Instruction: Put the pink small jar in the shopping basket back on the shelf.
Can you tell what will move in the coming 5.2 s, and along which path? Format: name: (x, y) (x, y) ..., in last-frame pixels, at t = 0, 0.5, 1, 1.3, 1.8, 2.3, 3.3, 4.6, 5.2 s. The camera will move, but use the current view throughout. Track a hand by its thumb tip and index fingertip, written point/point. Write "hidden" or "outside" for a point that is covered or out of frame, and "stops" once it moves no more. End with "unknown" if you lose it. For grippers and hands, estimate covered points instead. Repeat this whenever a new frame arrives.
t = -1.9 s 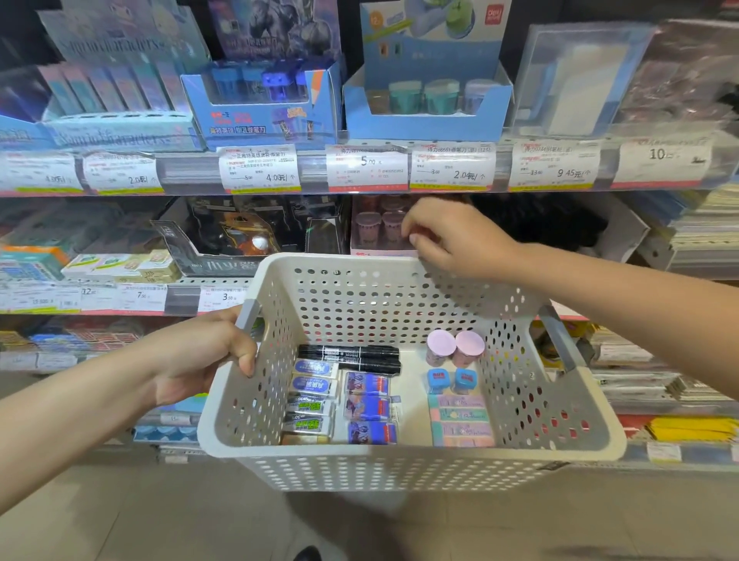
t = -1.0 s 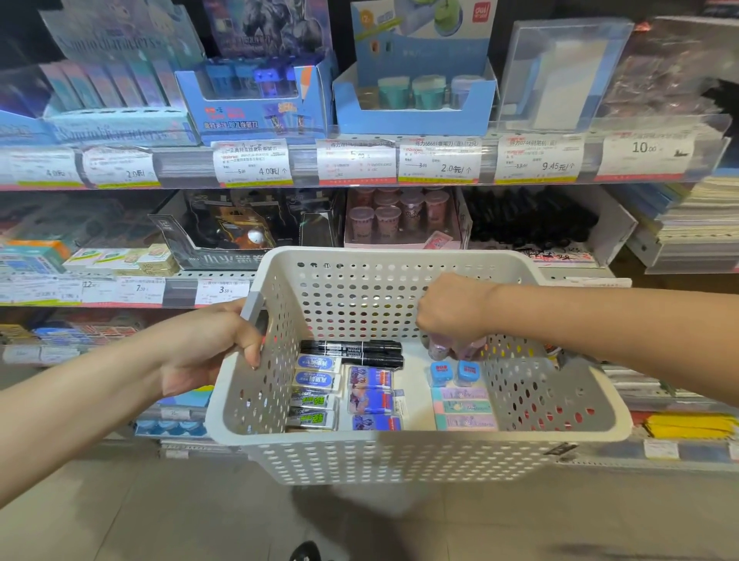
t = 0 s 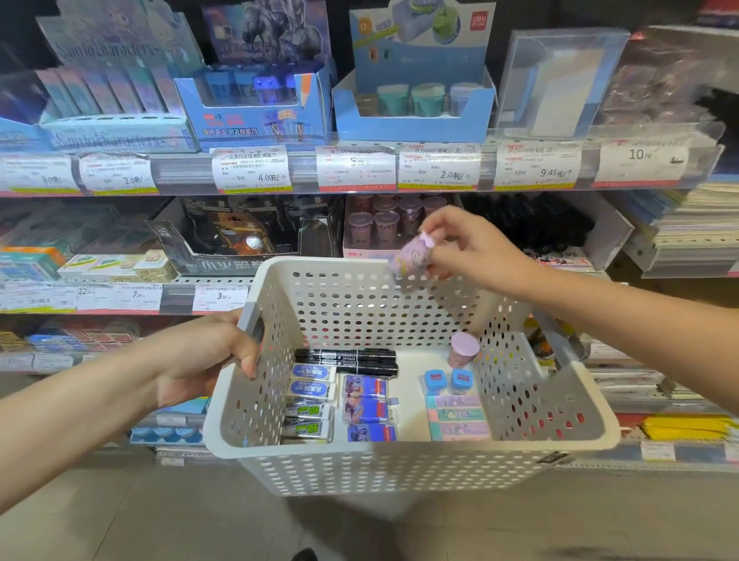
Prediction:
white perforated shopping basket: (404, 374) (397, 374) (390, 370) (389, 368) (392, 371) (407, 383) (404, 375) (404, 388) (390, 383)
small pink jar: (412, 256) (418, 222) (413, 227) stops
small pink jar: (463, 348) (463, 348) (463, 348) (463, 348) (463, 348) (462, 349) (460, 350) (441, 217) (440, 220)
left hand: (244, 379)/(294, 350) (236, 384)/(286, 351) (232, 380)/(281, 349) (227, 378)/(276, 350) (233, 382)/(282, 350) (249, 392)/(296, 353) (235, 385)/(288, 353) (239, 408)/(289, 357) (221, 400)/(275, 356)
right hand: (422, 256)/(419, 240) (429, 228)/(419, 213) (430, 230)/(416, 218) (437, 224)/(408, 212) (416, 254)/(408, 229) (457, 372)/(428, 345) (460, 339)/(470, 331) (451, 219)/(455, 214) (445, 223)/(444, 206)

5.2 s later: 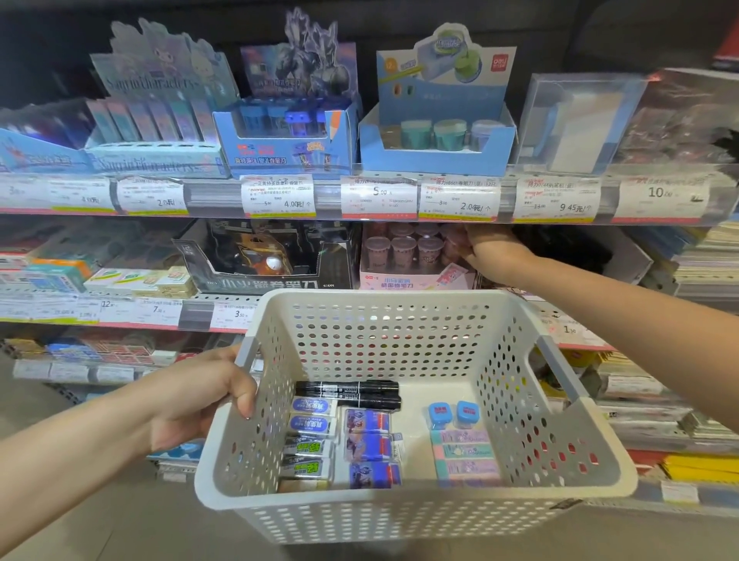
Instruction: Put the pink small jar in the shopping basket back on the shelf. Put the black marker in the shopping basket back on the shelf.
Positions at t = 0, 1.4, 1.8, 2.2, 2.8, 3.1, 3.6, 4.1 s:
white perforated shopping basket: (406, 412) (412, 411) (409, 410) (414, 406) (422, 406) (427, 409) (427, 413) (424, 405)
left hand: (241, 422)/(292, 378) (249, 422)/(298, 380) (247, 420)/(295, 378) (255, 415)/(301, 376) (267, 419)/(311, 373) (268, 420)/(311, 374) (264, 424)/(311, 379) (262, 420)/(309, 376)
right hand: (461, 250)/(461, 233) (453, 250)/(459, 255) (462, 243)/(447, 224) (401, 325)/(402, 323) (408, 390)/(395, 388) (407, 384)/(389, 382) (408, 410)/(387, 390) (413, 383)/(392, 377)

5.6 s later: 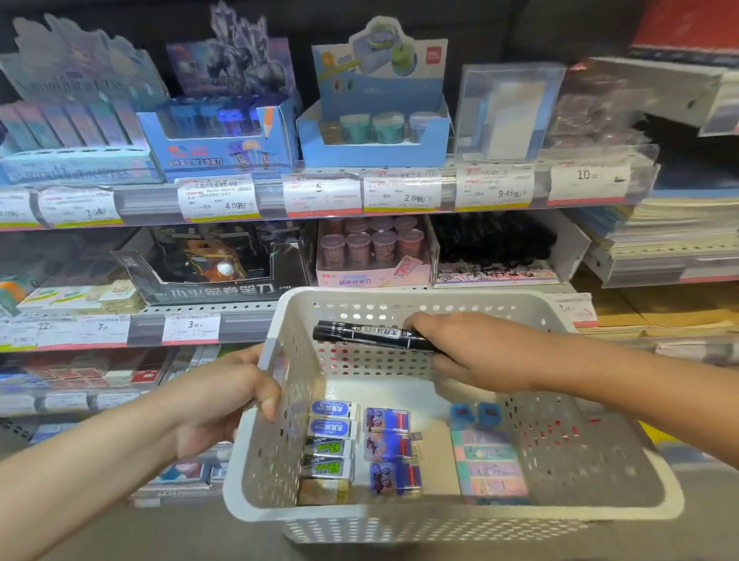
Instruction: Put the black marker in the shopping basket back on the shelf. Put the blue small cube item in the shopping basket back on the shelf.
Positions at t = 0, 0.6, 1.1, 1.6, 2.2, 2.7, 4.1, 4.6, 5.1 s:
white perforated shopping basket: (436, 411) (442, 412) (431, 401) (415, 391) (411, 389) (414, 391) (384, 376) (323, 355) (229, 341)
bunch of black markers: (381, 335) (482, 241) (467, 226) hidden hidden hidden hidden hidden hidden
small blue cube: (462, 415) (462, 415) (462, 415) (462, 415) (462, 415) (462, 415) (462, 415) (345, 370) (148, 297)
left hand: (267, 423)/(313, 384) (281, 422)/(327, 380) (269, 417)/(315, 378) (251, 411)/(300, 374) (247, 411)/(300, 368) (249, 411)/(299, 374) (202, 407)/(254, 367) (81, 370)/(168, 340) outside/(95, 295)
right hand: (428, 356)/(413, 338) (530, 267)/(521, 256) (487, 240)/(483, 231) (462, 241)/(463, 242) (450, 233)/(458, 236) (449, 240)/(459, 236) (419, 394)/(411, 370) (382, 374)/(373, 357) (255, 301)/(256, 294)

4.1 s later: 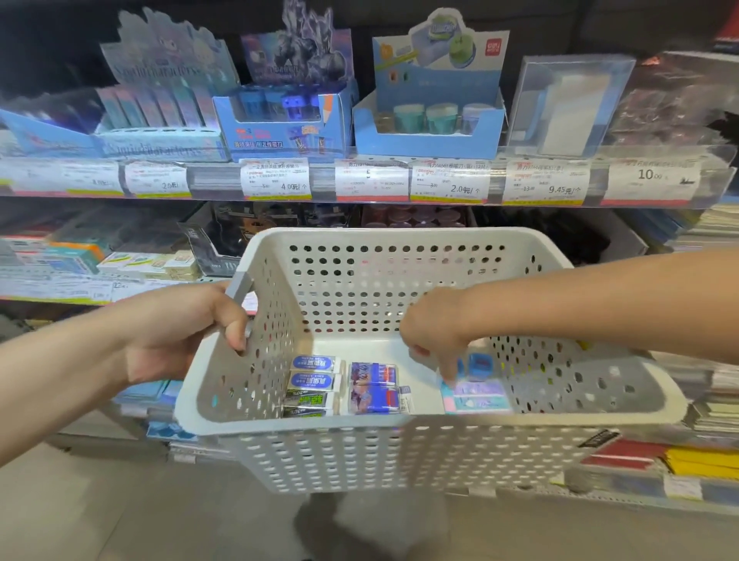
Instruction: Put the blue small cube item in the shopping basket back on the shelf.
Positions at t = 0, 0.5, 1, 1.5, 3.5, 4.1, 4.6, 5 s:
white perforated shopping basket: (416, 353) (360, 326) (278, 305) (247, 298) (255, 299) (211, 294) (233, 299) (238, 297)
small blue cube: (455, 368) (393, 344) (257, 262) (223, 75) (265, 106) stops
small blue cube: (480, 365) (480, 365) (480, 365) (480, 365) hidden (331, 318) (208, 165) (217, 77)
left hand: (252, 358)/(297, 331) (157, 314)/(225, 299) (66, 274)/(167, 255) (41, 266)/(136, 262) (57, 272)/(139, 274) (31, 267)/(121, 251) (37, 265)/(132, 263) (31, 278)/(129, 264)
right hand: (446, 382)/(440, 357) (411, 358)/(404, 341) (300, 275)/(301, 268) (249, 76)/(251, 60) unknown

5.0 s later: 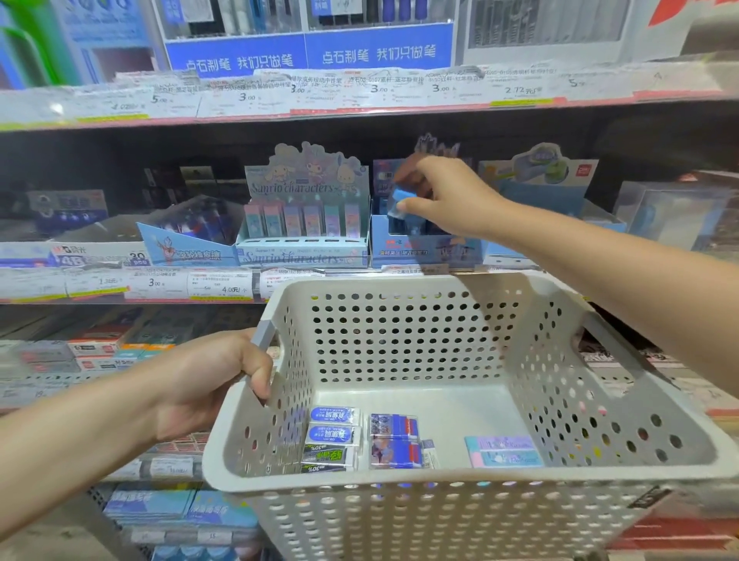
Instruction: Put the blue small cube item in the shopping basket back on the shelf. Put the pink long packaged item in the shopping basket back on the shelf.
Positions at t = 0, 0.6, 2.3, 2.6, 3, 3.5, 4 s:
white perforated shopping basket: (445, 413) (431, 411) (414, 430) (414, 430) (343, 422) (237, 433) (242, 415)
small blue cube: (401, 204) (401, 214) (390, 220) stops
long pastel pink-purple package: (500, 443) (500, 443) (500, 443) (500, 443) (411, 415) (248, 363) (260, 227)
left hand: (259, 412)/(291, 377) (249, 407)/(308, 371) (221, 429)/(267, 399) (224, 431)/(273, 403) (152, 410)/(214, 390) (34, 408)/(134, 387) (42, 401)/(130, 381)
right hand: (395, 196)/(394, 172) (385, 220)/(386, 205) unknown

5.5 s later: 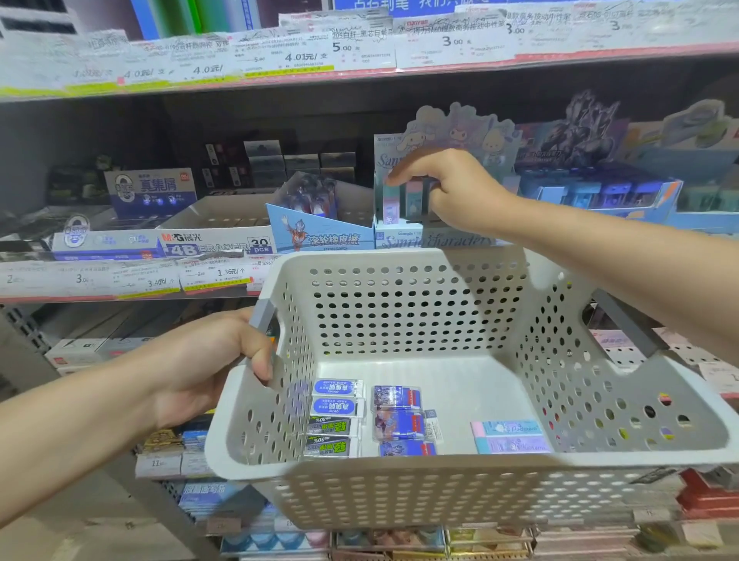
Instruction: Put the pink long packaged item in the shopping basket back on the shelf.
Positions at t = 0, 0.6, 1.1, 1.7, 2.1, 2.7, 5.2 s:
white perforated shopping basket: (445, 387) (449, 383) (449, 386) (457, 391) (463, 385) (465, 386) (453, 387)
long pastel pink-teal package: (506, 428) (506, 428) (506, 428) (519, 436) (460, 354) (420, 185) (415, 200)
left hand: (258, 384)/(319, 347) (265, 383)/(323, 351) (267, 384)/(323, 349) (271, 388)/(322, 351) (274, 383)/(330, 341) (289, 372)/(329, 332) (281, 380)/(321, 337)
right hand: (444, 185)/(389, 177) (437, 369)/(448, 367) (501, 438)/(486, 431) (498, 437)/(482, 425) (437, 336)/(430, 341) (431, 172)/(415, 150) unknown

